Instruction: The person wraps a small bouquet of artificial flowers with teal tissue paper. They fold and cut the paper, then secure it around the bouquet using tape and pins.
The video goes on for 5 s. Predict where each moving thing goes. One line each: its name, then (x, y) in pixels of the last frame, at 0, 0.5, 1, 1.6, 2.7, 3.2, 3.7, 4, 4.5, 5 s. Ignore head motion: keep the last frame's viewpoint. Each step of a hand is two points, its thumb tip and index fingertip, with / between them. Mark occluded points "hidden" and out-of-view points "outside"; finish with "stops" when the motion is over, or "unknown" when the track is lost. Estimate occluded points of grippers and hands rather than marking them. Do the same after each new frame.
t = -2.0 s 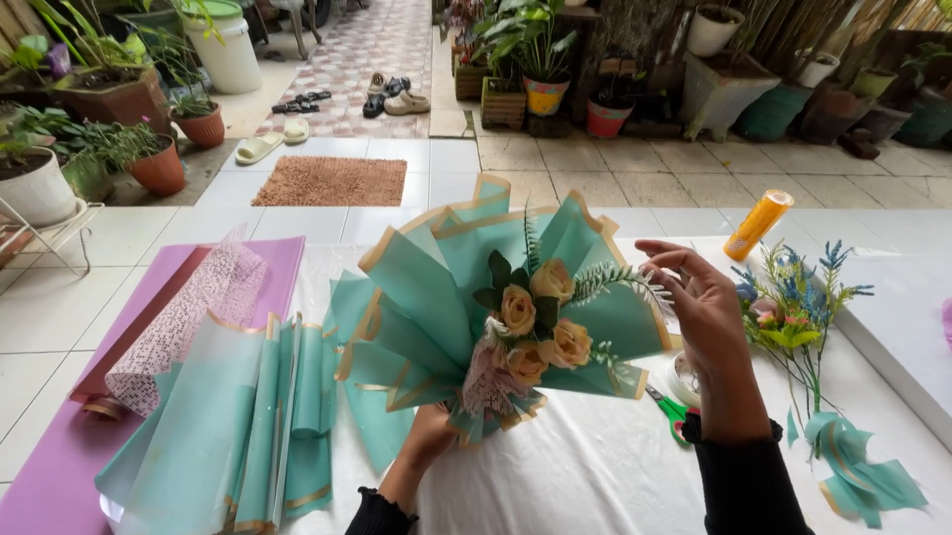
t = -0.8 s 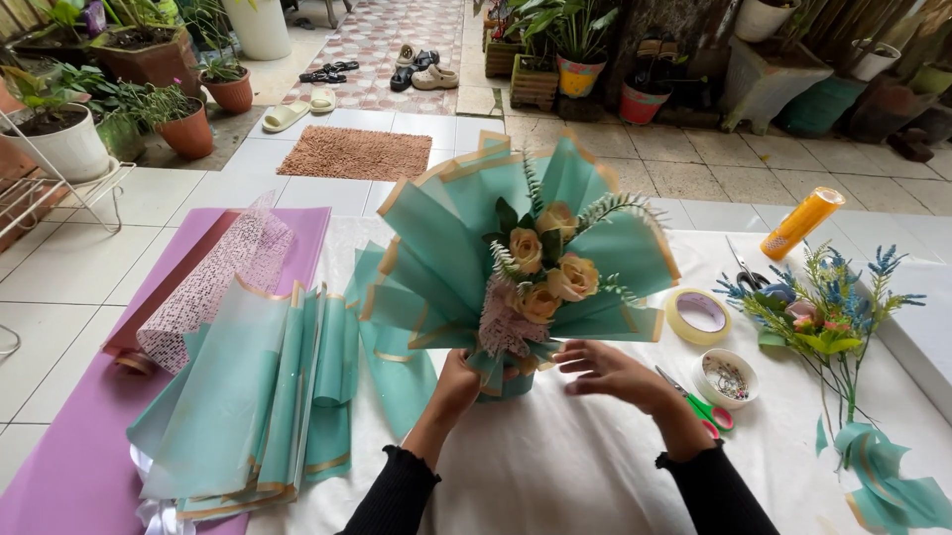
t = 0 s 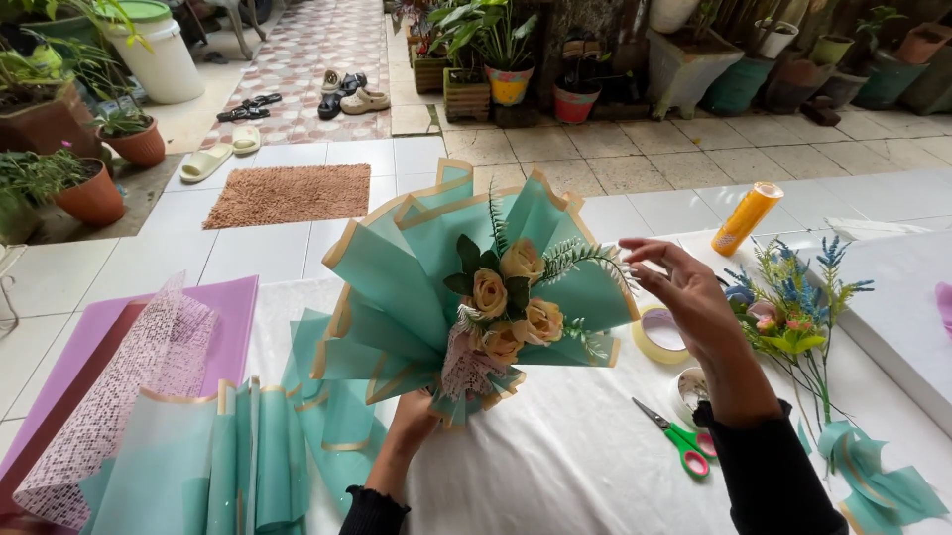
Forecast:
flower bouquet wrapped in teal paper: (476, 305) (523, 301) (518, 334) (494, 351) (515, 343) (535, 259) (510, 285) (515, 286) (514, 299) (521, 299)
pale translucent teal sheet with gold edges: (161, 473) (161, 473) (161, 473) outside outside stops
left hand: (520, 371)/(525, 334) (519, 404)/(469, 339) outside/(440, 514) (175, 504)/(150, 490) (511, 407)/(495, 390) (560, 391)/(526, 344) (513, 404)/(504, 352) (519, 407)/(504, 352) (540, 391)/(515, 363) (544, 398)/(518, 372)
right hand: (640, 263)/(632, 252) (514, 396)/(514, 370) (535, 376)/(531, 375) (493, 437)/(485, 411) (538, 394)/(546, 390) (522, 409)/(561, 354) (519, 385)/(529, 357) (536, 348)/(524, 342) (533, 346)/(530, 357) (528, 345)/(530, 355)

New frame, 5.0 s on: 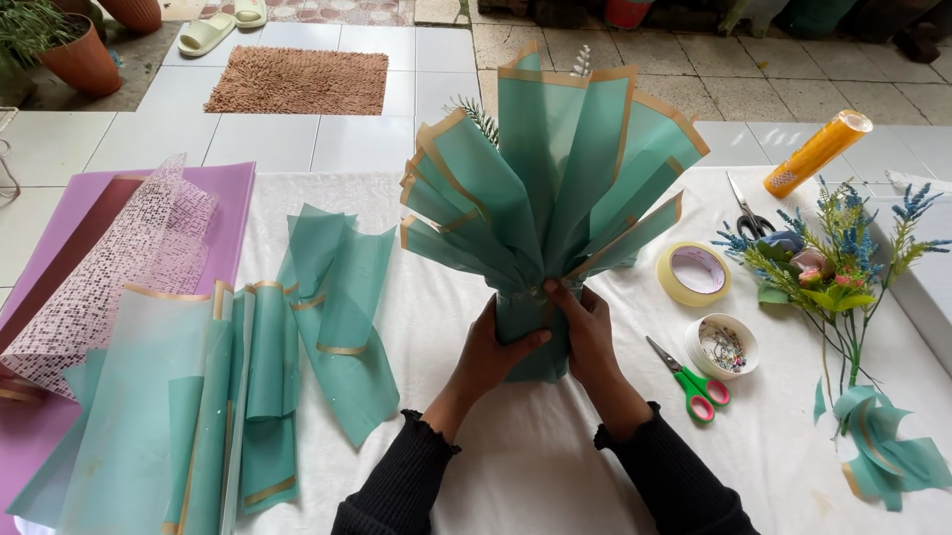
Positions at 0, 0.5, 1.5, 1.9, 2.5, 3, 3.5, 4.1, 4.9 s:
small teal sheet with gold edge: hidden hidden hidden hidden hidden hidden (283, 392) (227, 396) (188, 485)
pale translucent teal sheet with gold edges: (141, 413) (141, 413) (143, 434) (148, 424) (148, 428) (162, 421) (108, 382) outside (155, 287)
left hand: (554, 332)/(528, 302) (551, 335)/(525, 298) (248, 416)/(234, 422) (261, 404)/(239, 408) (278, 446)/(222, 439) (230, 439)/(211, 447) (109, 476)/(95, 491) outside (106, 307)/(142, 304)
right hand: (544, 274)/(544, 285) (557, 286)/(547, 290) (578, 314)/(601, 300) (510, 400)/(520, 385) (257, 381)/(273, 359) (243, 353)/(253, 357) (320, 316)/(325, 325) (265, 325)/(255, 292) outside/(224, 518)

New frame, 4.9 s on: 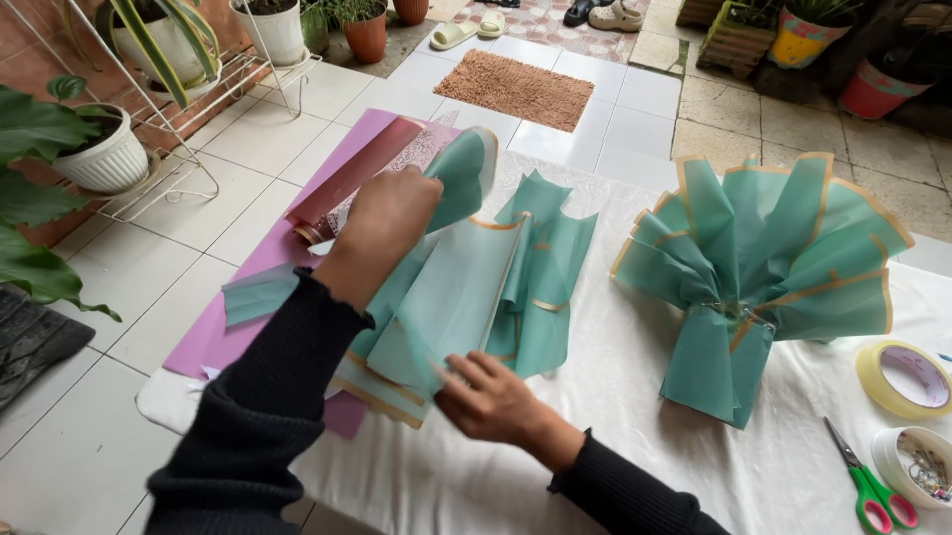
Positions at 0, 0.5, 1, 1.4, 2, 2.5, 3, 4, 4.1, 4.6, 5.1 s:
small teal sheet with gold edge: (424, 342) (356, 436) (439, 457) (719, 380) (721, 366) (739, 343) (729, 332) (740, 327) (740, 324) (741, 320) (735, 326)
pale translucent teal sheet with gold edges: (439, 201) (426, 291) stops
left hand: (404, 203)/(420, 210) (457, 343)/(470, 330) (481, 369)/(496, 314) (679, 407)/(702, 431) (703, 337)/(703, 343) (721, 324)/(712, 323) (683, 306)/(669, 288) (685, 304)/(683, 304) stops
right hand: (434, 392)/(436, 378) (417, 435)/(414, 436) outside/(525, 530) (799, 411)/(772, 403) outside (770, 362)/(788, 348) (770, 338)/(805, 336) (786, 331)/(791, 330) (792, 328)/(795, 327) (802, 327)/(796, 323) (788, 334)/(785, 329)

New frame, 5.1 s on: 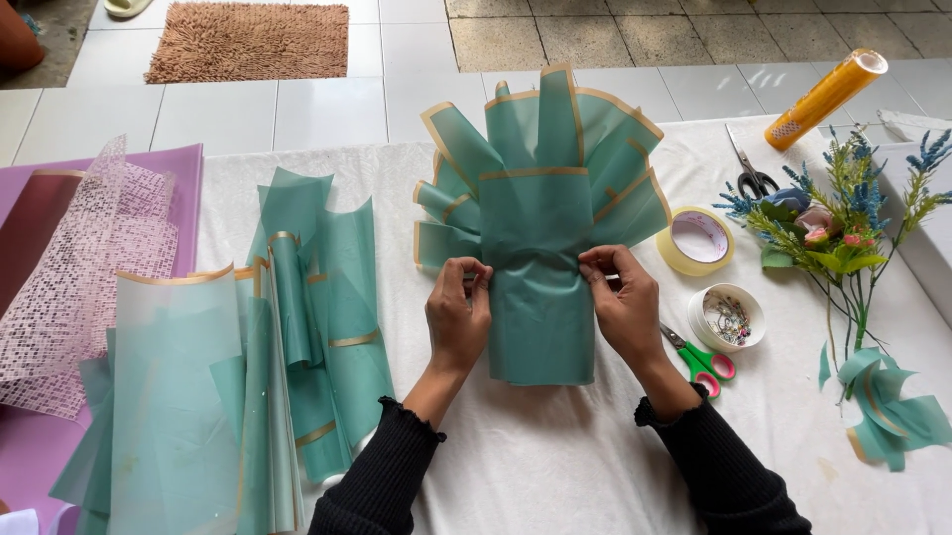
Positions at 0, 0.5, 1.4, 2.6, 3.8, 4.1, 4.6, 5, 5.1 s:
flower bouquet wrapped in teal paper: (540, 215) (540, 215) (540, 215) (540, 215) (567, 223) (604, 189) (511, 183) (563, 185) (569, 189)
small teal sheet with gold edge: (538, 275) (541, 277) (540, 279) (539, 282) (519, 265) (523, 252) (512, 260) (502, 267) (509, 261)
left hand: (482, 273)/(481, 269) (483, 273)/(484, 267) (486, 279)/(494, 277) (492, 282)/(497, 278) (558, 275)/(480, 261) (563, 274)/(490, 229) (519, 287)/(509, 240) (540, 317)/(514, 227) (542, 312)/(512, 226)
right hand: (586, 263)/(582, 260) (589, 263)/(579, 261) (592, 265)/(580, 267) (580, 275)/(584, 272) (563, 280)/(564, 269) (576, 278)/(583, 268) (543, 298)/(581, 281) (537, 290)/(555, 254) (538, 295)/(553, 256)

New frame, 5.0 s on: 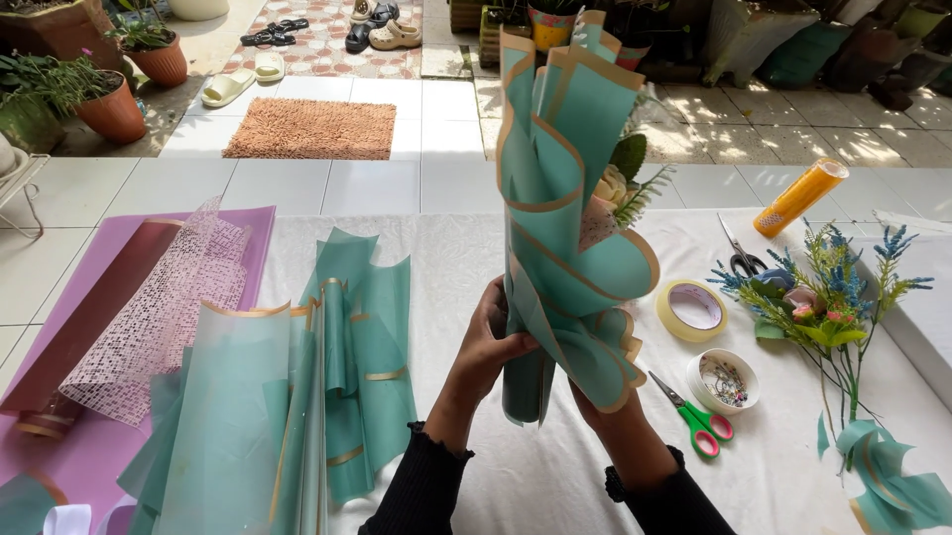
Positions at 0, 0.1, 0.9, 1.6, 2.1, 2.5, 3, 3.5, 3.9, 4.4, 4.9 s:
flower bouquet wrapped in teal paper: (562, 230) (563, 234) (594, 224) (680, 253) (663, 245) (562, 213) (524, 237) (525, 233) (516, 251) (523, 275) (523, 275)
small teal sheet with gold edge: (518, 305) (522, 300) (539, 296) (591, 286) (593, 300) (533, 286) (526, 300) (524, 301) (487, 304) (516, 323) (514, 323)
left hand: (547, 347)/(529, 277) (549, 343)/(527, 276) (555, 315)/(524, 269) (617, 351)/(549, 304) (618, 352)/(567, 340) (586, 317)/(511, 300) (535, 297)/(507, 288) (527, 292)/(496, 287) (532, 316)/(475, 318) (507, 338)/(474, 327) (508, 340)/(473, 327)
right hand: (545, 322)/(560, 295) (546, 326)/(559, 297) (560, 318)/(566, 276) (583, 330)/(580, 285) (586, 309)/(573, 281) (584, 318)/(573, 292) (544, 342)/(556, 301) (532, 339)/(557, 288) (524, 343)/(522, 322) (551, 350)/(552, 329) (548, 333)/(552, 330)

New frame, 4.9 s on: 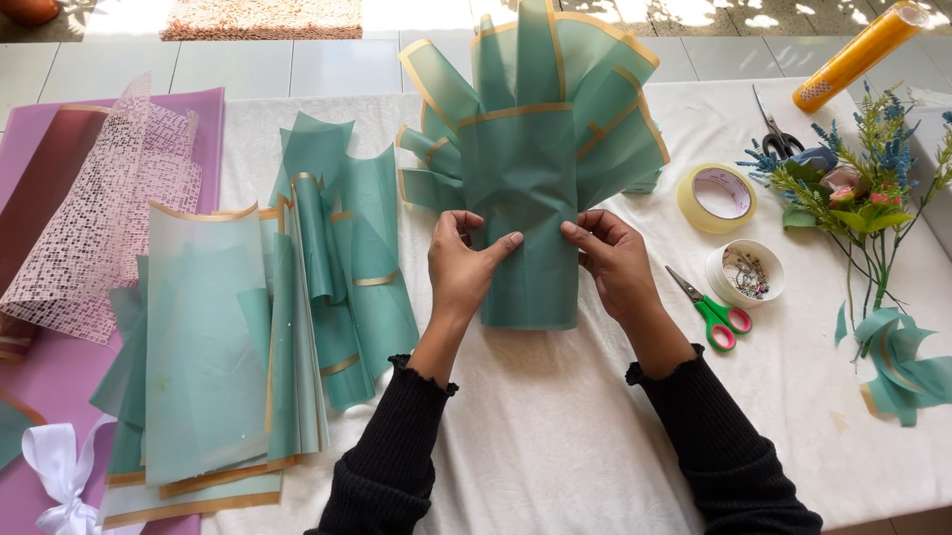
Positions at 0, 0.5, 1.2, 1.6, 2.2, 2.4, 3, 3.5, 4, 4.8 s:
flower bouquet wrapped in teal paper: (528, 163) (528, 163) (528, 163) (528, 163) (528, 163) (528, 163) (530, 151) (488, 60) (478, 69) (487, 90)
small teal sheet with gold edge: (522, 217) (523, 212) (523, 214) (649, 233) (552, 406) (560, 411) (617, 395) (616, 389) (616, 389) (564, 266)
left hand: (516, 236)/(475, 223) (477, 227)/(480, 215) (478, 226)/(480, 213) (478, 238)/(470, 217) (521, 466)/(562, 449) (535, 484)/(543, 481) (584, 262)/(487, 205) (520, 174)/(475, 105) (515, 164)/(469, 100) (514, 358)/(529, 313)
right hand: (562, 226)/(566, 223) (569, 219)/(575, 223) (569, 223)/(577, 225) (706, 242)/(724, 244) (578, 466)/(553, 438) outside/(576, 469) (636, 477)/(605, 449) (608, 481)/(600, 441) (613, 456)/(593, 429) (579, 332)/(549, 313)

